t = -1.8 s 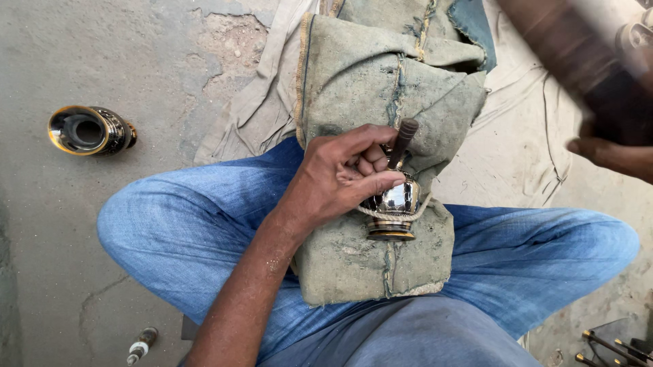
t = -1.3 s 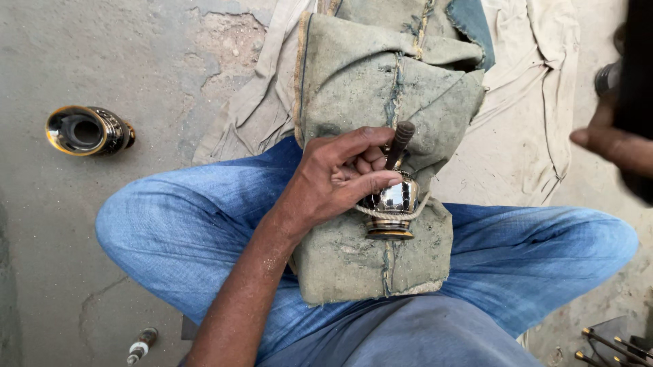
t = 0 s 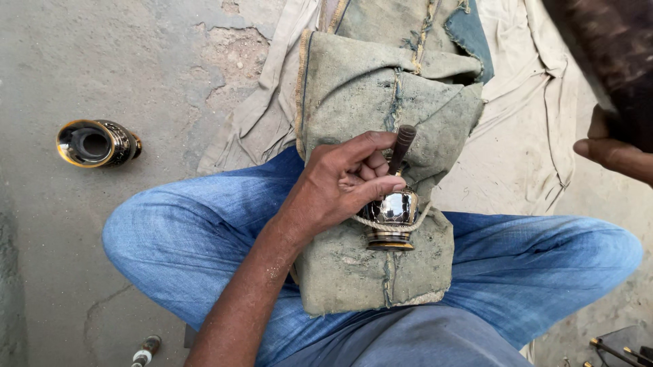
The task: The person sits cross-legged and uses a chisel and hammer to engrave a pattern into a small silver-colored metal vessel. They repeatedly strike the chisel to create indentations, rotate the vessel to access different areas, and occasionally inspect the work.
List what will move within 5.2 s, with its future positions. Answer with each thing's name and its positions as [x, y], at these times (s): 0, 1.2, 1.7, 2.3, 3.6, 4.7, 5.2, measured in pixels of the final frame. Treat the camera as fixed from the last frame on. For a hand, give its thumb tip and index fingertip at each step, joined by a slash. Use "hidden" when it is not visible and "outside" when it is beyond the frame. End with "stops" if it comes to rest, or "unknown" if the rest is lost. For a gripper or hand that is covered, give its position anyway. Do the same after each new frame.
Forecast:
wooden mallet stick: [610, 56] [545, 118] [579, 88] [518, 149] [623, 99] [520, 25] [568, 26]
metal chisel: [401, 149] [397, 169] [378, 192] [380, 203] [439, 62] [441, 24] [433, 35]
left hand: [399, 188]/[399, 143] [390, 207]/[394, 156] [379, 230]/[373, 188] [374, 233]/[368, 193] [456, 116]/[438, 62] [442, 82]/[435, 10] [431, 96]/[428, 19]
right hand: [572, 148]/[565, 95] [527, 167]/[549, 154] [558, 167]/[585, 168] [549, 179]/[563, 156] [573, 188]/[583, 136] [590, 66]/outside [574, 99]/[564, 30]

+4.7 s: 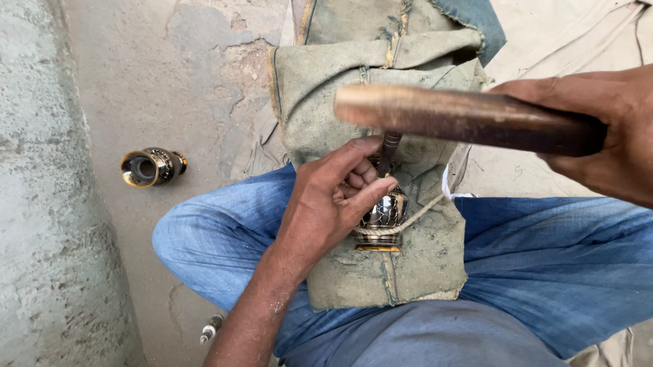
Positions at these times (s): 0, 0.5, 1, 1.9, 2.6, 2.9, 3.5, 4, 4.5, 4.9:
wooden mallet stick: [469, 118] [516, 110] [514, 128] [489, 156] [593, 182] [567, 128] [476, 179] [485, 126] [437, 177] [471, 132]
metal chisel: [388, 152] [382, 161] [373, 169] [358, 184] [360, 204] [380, 208] [373, 210] [369, 210] [366, 214] [360, 216]
left hand: [391, 188]/[384, 143] [383, 198]/[379, 151] [370, 207]/[368, 158] [350, 216]/[356, 172] [373, 235]/[362, 202] [386, 241]/[373, 199] [375, 245]/[367, 205] [370, 246]/[365, 204] [367, 243]/[363, 200] [363, 248]/[355, 207]
right hand: [531, 144]/[490, 94] [529, 164]/[511, 115] [514, 170]/[501, 129] [508, 197]/[509, 167] [530, 225]/[530, 200] [545, 206]/[551, 172] [520, 214]/[488, 175] [500, 198]/[495, 133] [489, 214]/[451, 165] [483, 196]/[476, 143]

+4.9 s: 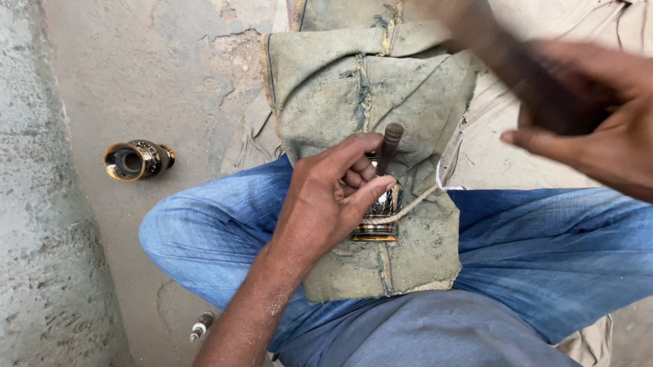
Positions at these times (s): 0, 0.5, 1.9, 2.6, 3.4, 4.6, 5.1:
wooden mallet stick: [510, 56] [546, 78] [588, 95] [523, 85] [495, 108] [546, 98] [484, 141]
metal chisel: [388, 149] [381, 167] [370, 187] [372, 174] [369, 174] stops
left hand: [390, 186]/[382, 140] [384, 202]/[376, 160] [379, 220]/[368, 175] [376, 209]/[368, 166] [373, 209]/[365, 167] [371, 211]/[365, 172] [368, 212]/[364, 174]
right hand: [520, 131]/[515, 68] [535, 161]/[539, 116] [554, 179]/[567, 160] [546, 172]/[537, 117] [548, 169]/[543, 121] [533, 174]/[516, 117] [531, 175]/[519, 123]

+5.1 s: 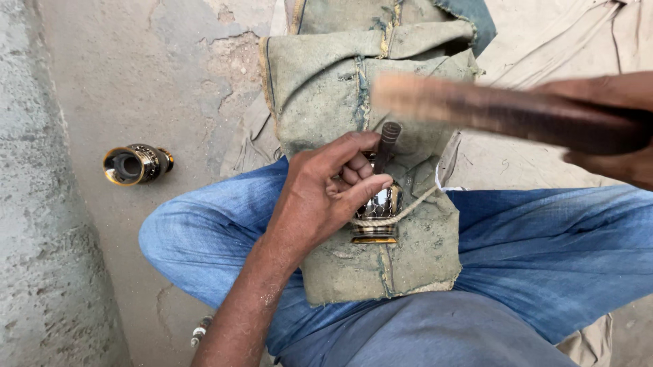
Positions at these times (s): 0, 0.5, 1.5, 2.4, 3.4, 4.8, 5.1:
wooden mallet stick: [505, 112] [524, 80] [513, 140] [507, 120] [625, 163] [497, 175] [508, 166]
metal chisel: [386, 147] [393, 149] [394, 157] [382, 164] [377, 167] hidden hidden
small engraved metal vase: [377, 203] [377, 203] [377, 203] [377, 203] [377, 203] [387, 231] [377, 219]
left hand: [385, 184]/[379, 143] [392, 184]/[387, 141] [389, 193]/[389, 149] [388, 202]/[377, 158] [384, 202]/[372, 158] [412, 295]/[398, 218] [400, 288]/[389, 206]
right hand: [557, 146]/[544, 89] [567, 145]/[556, 96] [559, 180]/[535, 136] [553, 172]/[550, 134] [572, 149]/[604, 155] [469, 185]/[478, 171] [476, 175]/[485, 163]

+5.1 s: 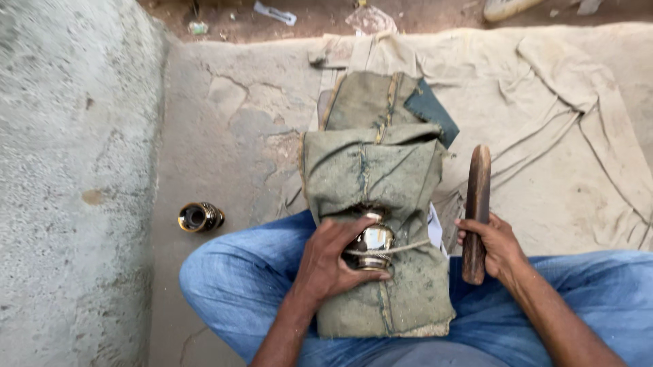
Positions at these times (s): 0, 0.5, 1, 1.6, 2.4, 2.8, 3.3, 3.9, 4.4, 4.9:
wooden mallet stick: [476, 212] [473, 213] [477, 219] [495, 239] [473, 219] [517, 193] [500, 181] [411, 167] [430, 134] [433, 141]
metal chisel: hidden hidden hidden hidden [352, 221] [368, 191] [352, 213] [325, 209] [331, 203] [337, 204]
small engraved metal vase: [373, 240] [367, 235] [364, 249] stops
left hand: [385, 280]/[373, 216] [377, 277]/[357, 224] [371, 295]/[365, 276] [318, 306]/[300, 294] [366, 239]/[358, 215] [373, 213]/[371, 187] [354, 235]/[349, 205] [335, 228]/[322, 198] [337, 224]/[326, 193] [340, 225]/[332, 195]
right hand: [453, 218]/[461, 211] [447, 211]/[456, 207] [432, 228]/[443, 226] [472, 230]/[475, 224] [455, 227]/[464, 223] [464, 237]/[473, 193] [465, 242]/[469, 224] [459, 180]/[437, 156] [449, 171]/[432, 149] [456, 179]/[443, 157]

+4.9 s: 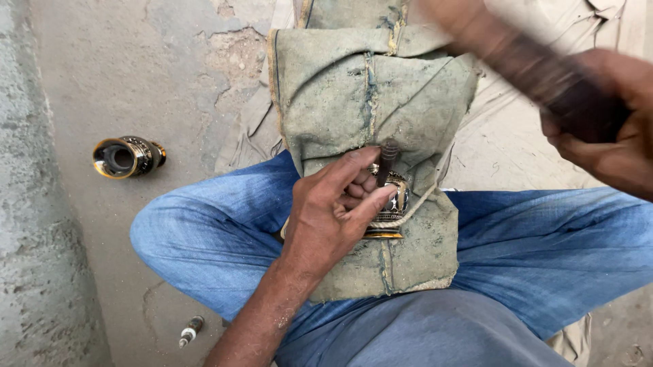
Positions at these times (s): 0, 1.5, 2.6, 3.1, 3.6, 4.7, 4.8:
wooden mallet stick: [525, 66] [547, 69] [497, 136] [507, 136] [519, 131] [519, 142] [587, 70]
metal chisel: [386, 164] [380, 165] [379, 170] [383, 166] [383, 166] [378, 177] [381, 176]
left hand: [391, 195]/[378, 150] [382, 197]/[375, 151] [378, 200]/[377, 152] [379, 199]/[377, 151] [379, 200]/[377, 152] [378, 206]/[375, 160] [378, 208]/[375, 163]
right hand: [548, 126]/[541, 92] [555, 140]/[555, 125] [540, 165]/[524, 135] [578, 160]/[560, 134] [540, 145]/[538, 127] [561, 156]/[566, 121] [567, 151]/[576, 115]

